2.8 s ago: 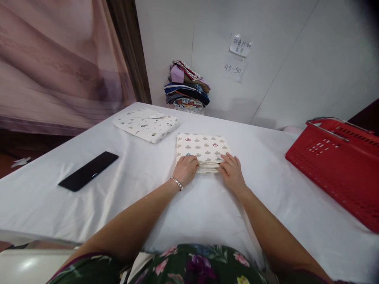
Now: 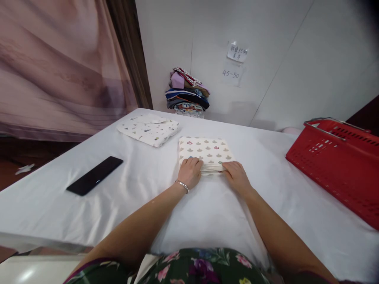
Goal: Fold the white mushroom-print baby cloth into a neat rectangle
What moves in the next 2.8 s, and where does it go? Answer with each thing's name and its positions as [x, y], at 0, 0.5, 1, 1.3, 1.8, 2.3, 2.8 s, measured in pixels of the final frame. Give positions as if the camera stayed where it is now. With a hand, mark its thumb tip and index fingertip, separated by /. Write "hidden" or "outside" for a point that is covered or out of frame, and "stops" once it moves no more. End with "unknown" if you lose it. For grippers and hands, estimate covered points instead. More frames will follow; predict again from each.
left hand: [197, 170]/[202, 166] [191, 168]/[196, 166] [190, 172]/[196, 168] [188, 172]/[192, 169] [186, 173]/[189, 168] [187, 175]/[191, 172] [188, 162]/[189, 160]
right hand: [225, 170]/[221, 166] [229, 169]/[224, 164] [231, 172]/[225, 164] [231, 171]/[227, 166] [232, 173]/[227, 167] [218, 177]/[216, 162] [218, 166]/[214, 156]

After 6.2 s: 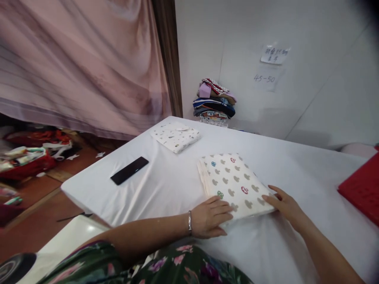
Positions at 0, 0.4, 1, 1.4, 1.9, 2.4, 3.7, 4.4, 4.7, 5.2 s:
left hand: [227, 235]/[234, 220] [202, 176]/[204, 176] [201, 167]/[203, 167] [202, 167]/[201, 166] [202, 166]/[202, 167] [201, 165]/[202, 168] [204, 161]/[200, 160] [202, 162]/[202, 163] [201, 165]/[199, 168] [206, 174]/[204, 179]
right hand: [266, 195]/[269, 188] [239, 178]/[236, 178] [207, 177]/[211, 176] [210, 175]/[211, 177] [209, 176]/[210, 179] [207, 177]/[208, 178] [206, 180]/[207, 178] [209, 194]/[207, 183] stops

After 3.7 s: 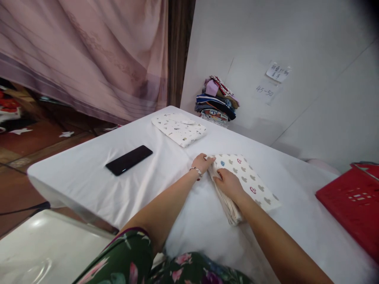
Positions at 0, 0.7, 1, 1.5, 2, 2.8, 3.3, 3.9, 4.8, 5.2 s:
white mushroom-print baby cloth: [242, 185] [242, 186] [242, 186] [243, 186] [242, 183] [238, 186] [239, 188] [231, 188] [238, 186] [240, 188]
left hand: [214, 159]/[207, 157] [211, 159]/[210, 161] [211, 162]/[207, 165] [216, 172]/[213, 176] [220, 171]/[213, 177] [217, 174]/[213, 179] stops
right hand: [216, 178]/[217, 176] [222, 192]/[219, 181] [225, 194]/[221, 183] [226, 193]/[221, 183] [225, 196]/[217, 190] [227, 176]/[228, 167] [215, 162]/[215, 156] [230, 161]/[232, 155] [252, 176]/[256, 171] [257, 183]/[254, 182]

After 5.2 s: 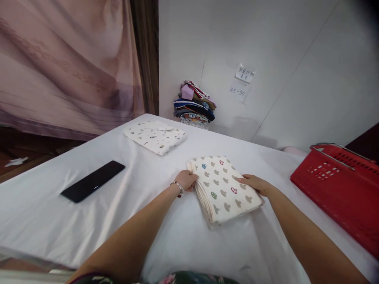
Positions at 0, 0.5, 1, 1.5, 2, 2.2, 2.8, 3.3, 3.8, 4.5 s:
white mushroom-print baby cloth: [223, 188] [231, 186] [235, 182] stops
left hand: [197, 177]/[195, 182] [200, 174]/[195, 180] [199, 177]/[196, 181] [215, 193]/[212, 196] [218, 199]/[218, 199] [218, 196]/[218, 196] [223, 201]/[226, 204] [225, 196]/[223, 205] stops
right hand: [238, 180]/[237, 179] [246, 180]/[245, 178] [221, 187]/[222, 175] [237, 190]/[232, 181] [235, 202]/[230, 197] [234, 203]/[230, 197] [231, 209]/[228, 196] [227, 213]/[225, 201] [233, 202]/[227, 198] [219, 182]/[216, 175]

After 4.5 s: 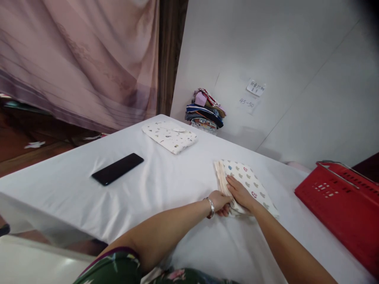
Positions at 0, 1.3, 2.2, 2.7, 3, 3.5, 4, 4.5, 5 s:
white mushroom-print baby cloth: [245, 188] [241, 186] [243, 188] [225, 174] [227, 175] [231, 174] stops
left hand: [233, 198]/[230, 206] [228, 201]/[228, 200] [225, 170]/[216, 166] unknown
right hand: [227, 185]/[224, 178] [242, 164]/[241, 161] [259, 182]/[255, 185] [245, 186]/[246, 181] [252, 189]/[248, 183] [239, 202]/[234, 195] [241, 198]/[236, 197] [238, 199]/[234, 197] [238, 200]/[235, 198]

